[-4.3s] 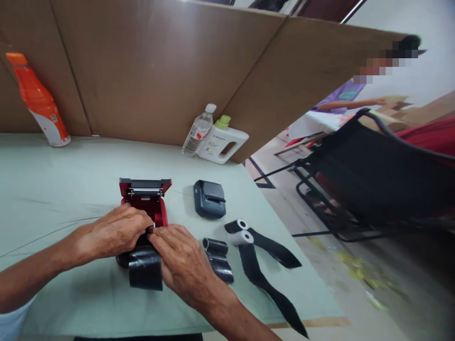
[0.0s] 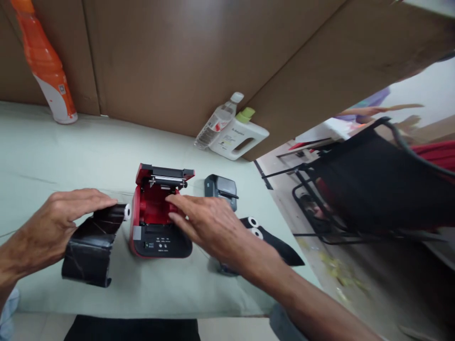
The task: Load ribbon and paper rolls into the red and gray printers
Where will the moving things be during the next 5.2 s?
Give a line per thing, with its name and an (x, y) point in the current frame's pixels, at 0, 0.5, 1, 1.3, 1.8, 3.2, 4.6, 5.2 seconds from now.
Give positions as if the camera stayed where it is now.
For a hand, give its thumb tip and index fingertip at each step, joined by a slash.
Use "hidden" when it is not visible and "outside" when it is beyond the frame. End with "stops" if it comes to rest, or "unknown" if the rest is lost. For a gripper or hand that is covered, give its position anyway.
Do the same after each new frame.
red and black printer: (161, 216) (161, 216) (161, 216) (161, 216) (161, 216) (167, 239) stops
wide black ribbon roll: (100, 235) (145, 263) (157, 229) (154, 227) (153, 226) (155, 243) (91, 205) (91, 205)
left hand: (106, 219)/(125, 211) (139, 238)/(170, 239) (148, 198)/(156, 205) (142, 198)/(151, 202) (144, 201)/(162, 202) (140, 235)/(148, 195) (137, 247)/(145, 223) (144, 252)/(132, 190)
right hand: (172, 214)/(167, 210) (175, 288)/(156, 278) (185, 236)/(170, 230) (180, 234)/(169, 229) (175, 234)/(164, 226) (177, 261)/(159, 246) (158, 249)/(171, 224) (154, 257)/(175, 210)

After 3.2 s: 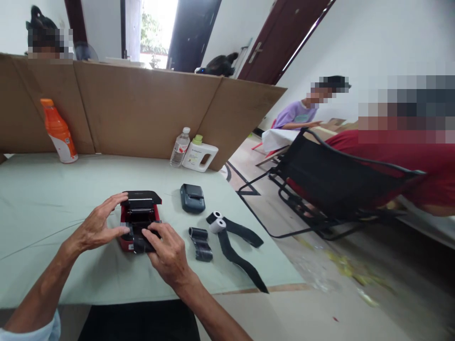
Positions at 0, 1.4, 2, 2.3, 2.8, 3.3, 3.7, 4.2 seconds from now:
red and black printer: (140, 220) (140, 219) (139, 219) (128, 213) (98, 206) (99, 211) stops
wide black ribbon roll: (140, 235) (100, 215) stops
left hand: (127, 226)/(131, 199) (128, 240)/(131, 219) (134, 245)/(122, 201) (125, 234)/(108, 196) unknown
right hand: (155, 243)/(140, 232) (143, 239)/(148, 217) (140, 244)/(152, 210) (125, 240)/(138, 205) (101, 232)/(113, 202) (187, 238)/(193, 223) (191, 233)/(196, 218) (186, 222)/(195, 206)

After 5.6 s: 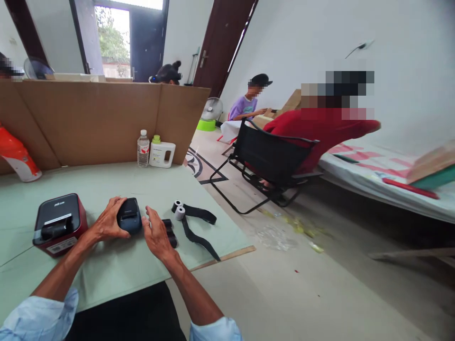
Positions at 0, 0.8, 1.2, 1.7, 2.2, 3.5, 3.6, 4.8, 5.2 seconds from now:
left hand: (128, 234)/(129, 200) (125, 237)/(120, 207) (127, 239)/(121, 208) (121, 222)/(125, 214) (123, 211)/(125, 216) (127, 237)/(119, 210) (127, 237)/(120, 212) (128, 239)/(119, 217) (128, 239)/(118, 219)
right hand: (144, 218)/(143, 207) (135, 230)/(135, 214) (134, 231)/(134, 216) (137, 224)/(133, 212) (134, 217)/(130, 209) (132, 217)/(127, 217) stops

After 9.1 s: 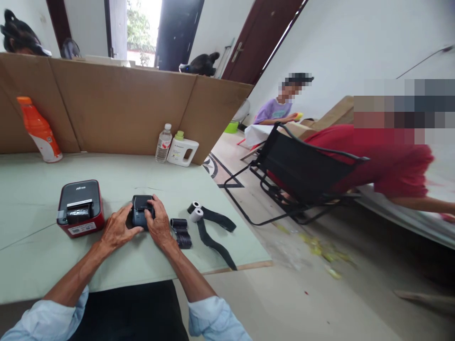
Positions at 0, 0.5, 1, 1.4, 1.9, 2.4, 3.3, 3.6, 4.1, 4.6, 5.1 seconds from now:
white paper roll with printed end: hidden hidden hidden hidden hidden hidden (144, 204) (144, 204) (145, 205) (146, 202) (186, 206)
left hand: (139, 226)/(135, 205) (137, 211)/(138, 201) (141, 224)/(136, 208) (141, 225)/(136, 209) (137, 217)/(135, 201) (136, 206)/(142, 196) (138, 195)/(142, 190) stops
right hand: (147, 211)/(145, 202) (147, 211)/(145, 204) (148, 212)/(145, 203) (148, 212)/(146, 202) (148, 211)/(147, 201) (148, 210)/(149, 198) (151, 212)/(146, 209) (151, 216)/(145, 214) (150, 213)/(143, 209) (156, 198)/(148, 198) (191, 204)/(185, 204)

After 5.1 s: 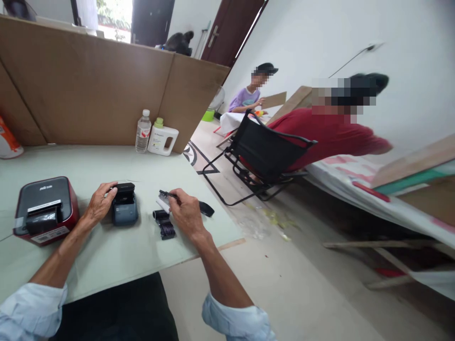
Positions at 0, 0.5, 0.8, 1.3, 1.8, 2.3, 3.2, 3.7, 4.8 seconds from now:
narrow black ribbon roll: (164, 223) (164, 223) (162, 222) (152, 222) (149, 221) (149, 216) (125, 208) (125, 208) (121, 211)
right hand: (171, 197)/(165, 197) (168, 192)/(162, 188) (165, 213)/(159, 213) (161, 218)/(154, 210) (161, 225)/(153, 213) (159, 217)/(150, 212) (135, 203)/(124, 204) (135, 203)/(127, 206) (125, 215)/(122, 213)

